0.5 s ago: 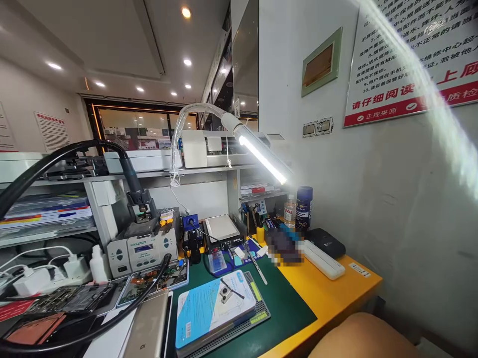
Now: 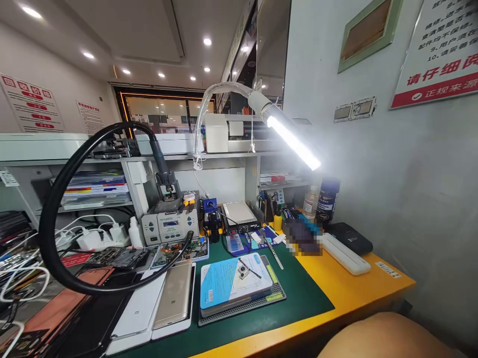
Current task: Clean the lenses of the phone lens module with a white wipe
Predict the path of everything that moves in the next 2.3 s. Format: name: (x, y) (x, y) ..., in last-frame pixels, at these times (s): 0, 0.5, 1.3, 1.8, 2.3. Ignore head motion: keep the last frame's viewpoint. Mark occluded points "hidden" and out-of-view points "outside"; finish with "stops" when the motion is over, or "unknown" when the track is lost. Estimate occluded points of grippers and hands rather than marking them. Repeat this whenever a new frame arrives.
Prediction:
small white wipe: hidden (237, 267) (254, 236) (242, 249) (240, 255)
phone lens module: (243, 271) (242, 273) (241, 278) (234, 258) (235, 261)

